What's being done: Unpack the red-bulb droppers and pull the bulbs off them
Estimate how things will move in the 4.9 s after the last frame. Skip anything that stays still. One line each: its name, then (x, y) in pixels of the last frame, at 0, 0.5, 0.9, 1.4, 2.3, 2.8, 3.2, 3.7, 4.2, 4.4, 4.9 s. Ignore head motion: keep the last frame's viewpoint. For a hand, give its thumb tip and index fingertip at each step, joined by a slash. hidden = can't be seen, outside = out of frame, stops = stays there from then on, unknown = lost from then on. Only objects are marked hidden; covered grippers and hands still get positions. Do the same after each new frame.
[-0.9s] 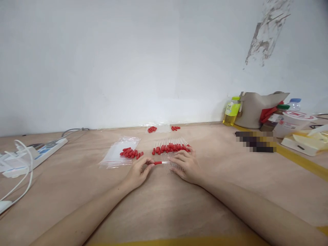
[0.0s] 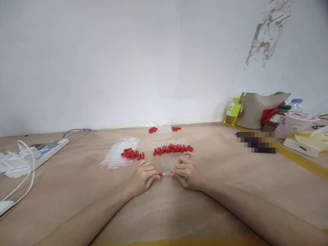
red rubber bulb: (160, 175) (139, 150) (136, 152) hidden hidden hidden hidden hidden hidden hidden hidden
clear glass dropper tube: (169, 174) (169, 161) (162, 163) hidden hidden hidden hidden hidden hidden hidden hidden
red rubber bulb: (155, 154) (155, 154) (155, 154) (155, 154) (155, 147) (160, 166) (159, 169) (138, 154) (132, 154) hidden hidden
clear glass dropper tube: hidden hidden hidden hidden (161, 143) (170, 166) (168, 170) (176, 154) (164, 162) (160, 162) hidden
left hand: (157, 175)/(156, 179) (138, 152)/(141, 146) (140, 151)/(139, 152) (143, 153)/(140, 153) (154, 149)/(153, 149) (156, 167)/(158, 166) (161, 171)/(162, 170) (136, 155)/(139, 153) (137, 152)/(137, 152) (138, 153)/(139, 151) (143, 155)/(145, 152)
right hand: (175, 172)/(175, 175) (174, 164)/(170, 164) (163, 164)/(163, 166) (154, 174)/(162, 167) (179, 157)/(179, 159) (174, 167)/(170, 163) (170, 170)/(169, 171) (186, 156)/(181, 155) (165, 159)/(163, 159) (160, 161)/(159, 162) (151, 177)/(157, 164)

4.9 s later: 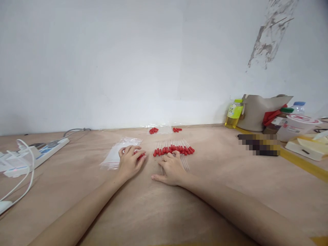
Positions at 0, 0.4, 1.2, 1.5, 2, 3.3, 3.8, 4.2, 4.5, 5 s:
red rubber bulb: (155, 154) (153, 152) (162, 166) (163, 169) (163, 173) (129, 152) (129, 152) hidden hidden hidden
clear glass dropper tube: hidden (157, 146) (173, 167) (170, 169) (172, 173) (158, 165) (154, 167) hidden hidden hidden
clear glass dropper tube: hidden hidden hidden hidden hidden hidden hidden hidden (161, 145) (168, 155)
left hand: (144, 156)/(146, 153) (156, 154)/(152, 155) (157, 166)/(158, 166) (163, 170)/(161, 170) (157, 170)/(156, 174) (136, 150)/(135, 150) (135, 150)/(134, 150) (153, 152)/(151, 153) (159, 149)/(155, 153) (155, 159)/(155, 158)
right hand: (152, 178)/(158, 165) (179, 159)/(179, 160) (174, 168)/(171, 164) (172, 169)/(170, 170) (178, 171)/(178, 174) (158, 168)/(164, 166) (155, 170)/(163, 166) (179, 160)/(177, 159) (184, 159)/(181, 158) (176, 165)/(175, 151)

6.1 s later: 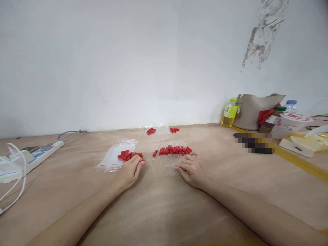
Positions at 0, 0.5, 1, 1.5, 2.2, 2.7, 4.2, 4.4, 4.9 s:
red rubber bulb: (142, 160) (147, 164) (151, 162) (150, 162) (151, 160) (136, 143) hidden hidden hidden
clear glass dropper tube: (172, 167) (159, 166) (160, 168) hidden hidden hidden hidden hidden hidden
red rubber bulb: (155, 153) (155, 153) (155, 153) (155, 153) (155, 153) (155, 153) (155, 152) (153, 148) (156, 169)
clear glass dropper tube: (159, 146) (159, 146) (159, 146) (159, 146) (159, 146) (159, 146) (159, 146) (158, 144) (167, 168)
left hand: (144, 163)/(143, 168) (149, 169)/(145, 171) (152, 167)/(152, 168) (150, 167)/(148, 168) (151, 165)/(150, 166) (137, 144)/(137, 150) (157, 151)/(152, 155) (155, 148)/(150, 153) (154, 170)/(153, 170)
right hand: (177, 167)/(176, 168) (162, 165)/(163, 166) (160, 168)/(165, 166) (182, 159)/(183, 164) (186, 161)/(185, 166) (186, 161)/(183, 164) (186, 161)/(184, 161) (186, 160)/(184, 161) (173, 171)/(169, 163)

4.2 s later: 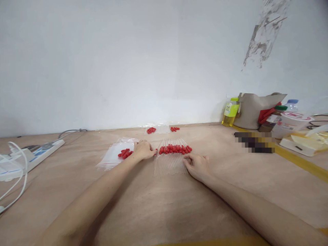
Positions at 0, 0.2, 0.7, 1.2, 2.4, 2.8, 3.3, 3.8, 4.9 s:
red rubber bulb: (155, 151) (153, 147) (156, 168) (160, 171) (125, 146) hidden hidden hidden hidden
clear glass dropper tube: (159, 145) (158, 143) (167, 167) (168, 172) (174, 157) (175, 157) hidden hidden hidden
red rubber bulb: hidden hidden hidden hidden hidden hidden (161, 152) (161, 152) (153, 154)
left hand: (158, 150)/(152, 154) (155, 147)/(150, 152) (154, 169)/(154, 169) (160, 172)/(160, 172) (130, 148)/(129, 146) (140, 153)/(141, 155) (161, 176)/(161, 158) (159, 170)/(161, 158) (149, 158)/(151, 158)
right hand: (186, 160)/(184, 160) (186, 159)/(184, 160) (173, 170)/(169, 162) (170, 173)/(167, 173) (181, 160)/(175, 158) (180, 160)/(174, 157) (172, 166)/(172, 165) (175, 163)/(172, 159) (177, 158)/(175, 150)

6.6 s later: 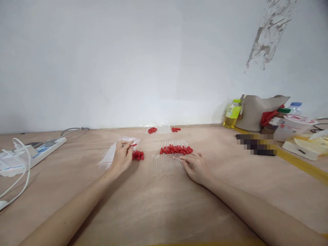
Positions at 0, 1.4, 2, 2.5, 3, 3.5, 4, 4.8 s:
red rubber bulb: hidden (164, 150) (162, 152) (165, 168) (164, 173) (140, 149) (127, 145) hidden
clear glass dropper tube: hidden hidden (169, 147) (173, 168) (172, 173) (184, 155) (186, 158) hidden
left hand: (132, 146)/(135, 142) (173, 151)/(173, 145) (163, 150)/(167, 148) (159, 168)/(164, 168) (166, 173)/(163, 174) (137, 151)/(141, 150) (134, 146)/(131, 147) (166, 153)/(165, 150)
right hand: (183, 160)/(180, 161) (185, 160)/(183, 161) (187, 152)/(188, 148) (176, 170)/(172, 167) (175, 173)/(174, 174) (192, 156)/(189, 158) (192, 160)/(188, 159) (185, 163)/(184, 163)

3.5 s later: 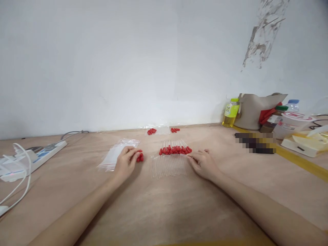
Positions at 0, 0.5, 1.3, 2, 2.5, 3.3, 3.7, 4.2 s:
red rubber bulb: (139, 151) (127, 147) hidden hidden hidden hidden hidden hidden
red rubber bulb: hidden hidden (162, 151) (167, 147) (162, 162) (165, 177) (149, 166) (122, 144)
clear glass dropper tube: hidden hidden hidden (169, 143) (173, 160) (173, 177) (182, 163) (186, 159)
left hand: (136, 153)/(140, 152) (133, 148)/(131, 149) (165, 154)/(164, 151) (168, 146)/(168, 144) (159, 163)/(159, 159) (166, 179)/(165, 180) (150, 167)/(154, 168) (123, 145)/(121, 142)
right hand: (191, 156)/(188, 158) (191, 160)/(187, 160) (184, 164)/(183, 163) (185, 160)/(183, 157) (180, 167)/(178, 152) (176, 175)/(175, 178) (186, 163)/(185, 168) (191, 161)/(187, 160)

